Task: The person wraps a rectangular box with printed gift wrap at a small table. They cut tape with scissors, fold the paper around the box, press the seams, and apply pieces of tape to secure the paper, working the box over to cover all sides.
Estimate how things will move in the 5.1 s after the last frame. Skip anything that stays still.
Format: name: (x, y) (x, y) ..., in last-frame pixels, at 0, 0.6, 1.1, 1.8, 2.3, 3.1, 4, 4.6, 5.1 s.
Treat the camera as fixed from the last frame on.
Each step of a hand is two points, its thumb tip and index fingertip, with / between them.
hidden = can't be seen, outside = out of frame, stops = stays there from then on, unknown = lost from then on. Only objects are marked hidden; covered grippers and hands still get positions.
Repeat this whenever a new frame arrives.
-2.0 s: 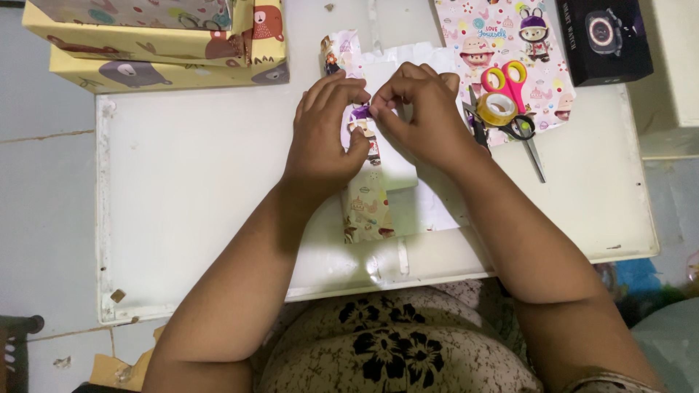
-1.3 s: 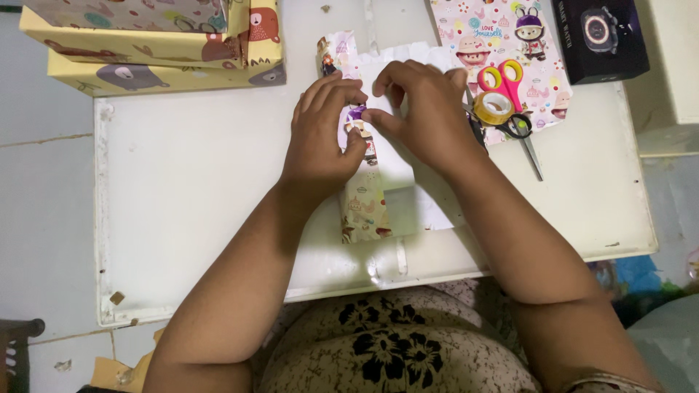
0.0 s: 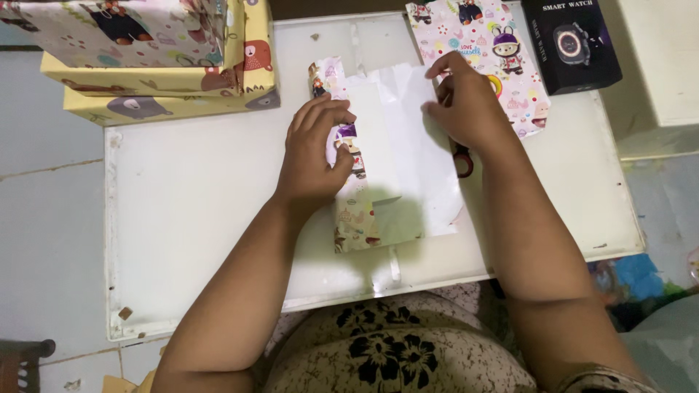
printed gift wrap sheet: (391, 158) (385, 158) (369, 158) (363, 156) (357, 156) (357, 155) (370, 162) stops
yellow tape roll: (477, 119) (477, 119) (477, 119) (477, 119) (477, 119) (454, 96) (374, 117) (368, 123) (373, 116)
left hand: (340, 151)/(349, 121) (343, 149)/(351, 123) (346, 146)/(353, 121) (349, 146)/(359, 114) (375, 165)/(361, 117) (375, 163)/(364, 115) (347, 126)/(345, 114) (341, 120)/(337, 104) (343, 122)/(337, 112)
right hand: (426, 108)/(435, 76) (423, 105)/(410, 109) (401, 143)/(380, 106) (379, 150)/(379, 87) (374, 163)/(363, 89) (459, 116)/(465, 97) (381, 140)/(382, 119) (370, 145)/(380, 124) (370, 140)/(383, 119)

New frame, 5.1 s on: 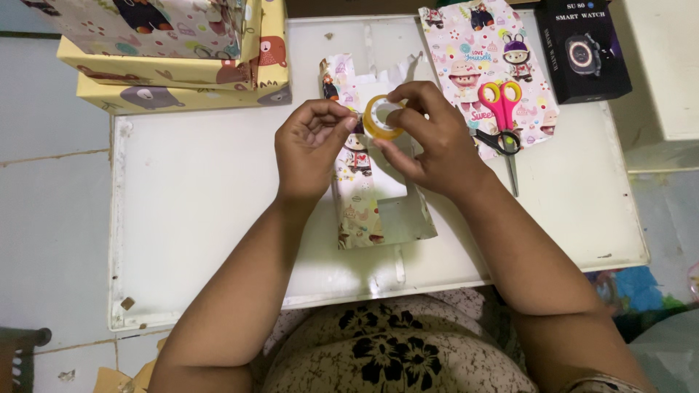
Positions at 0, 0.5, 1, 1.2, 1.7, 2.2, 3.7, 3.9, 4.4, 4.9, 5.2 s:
yellow tape roll: (383, 117) (397, 115) (400, 110) (402, 110) (379, 98) (375, 91) (401, 104) (398, 104) (388, 100) (384, 123) (388, 131)
black-handled scissors: (486, 139) (486, 139) (486, 139) (486, 139) (470, 140) (491, 126) (376, 155) (374, 155) (378, 155) (486, 107) (471, 120)
left hand: (351, 122)/(346, 112) (358, 131)/(357, 126) (358, 133)/(354, 131) (360, 134)/(354, 133) (334, 113)/(332, 115) (335, 108)/(335, 109) (349, 124)/(352, 126) (349, 124)/(351, 124) (344, 121)/(343, 121) (368, 137)/(351, 126) (383, 150)/(366, 136)
right hand: (378, 141)/(392, 121) (392, 131)/(404, 115) (388, 125)/(409, 109) (390, 125)/(407, 106) (482, 151)/(503, 131) (499, 148)/(514, 143) (394, 183)/(382, 186) (393, 184)/(383, 187) (398, 185)/(392, 189) (478, 132)/(510, 113) (475, 148)/(494, 139)

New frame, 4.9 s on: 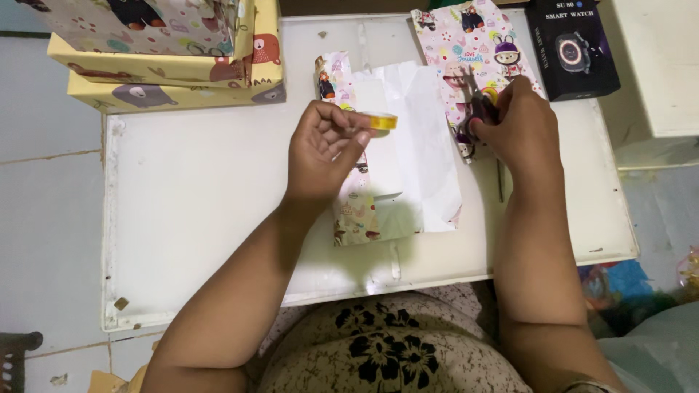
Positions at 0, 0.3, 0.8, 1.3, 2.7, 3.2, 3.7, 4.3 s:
printed gift wrap sheet: (390, 152) (390, 152) (390, 152) (390, 152) (395, 154) (389, 152) (384, 156) (377, 157)
white rectangular box: (379, 143) (379, 143) (379, 143) (379, 143) (379, 150) (380, 144) (377, 153) (380, 169)
yellow tape roll: (378, 121) (382, 128) (386, 129) (418, 134) hidden hidden (471, 107) (471, 107)
black-handled scissors: (478, 105) (464, 117) (480, 130) stops
left hand: (362, 136)/(345, 125) (377, 148)/(360, 134) (383, 154)/(368, 137) (388, 163)/(374, 130) (403, 186)/(401, 119) (400, 180)/(383, 98) (399, 170)/(358, 84) (360, 147)/(343, 71)
right hand: (471, 131)/(502, 112) (468, 147)/(487, 138) (448, 129)/(467, 107) (405, 140)/(412, 123) (439, 122)/(455, 82) (417, 112)/(435, 73) (389, 119)/(406, 80) (383, 151)/(391, 100)

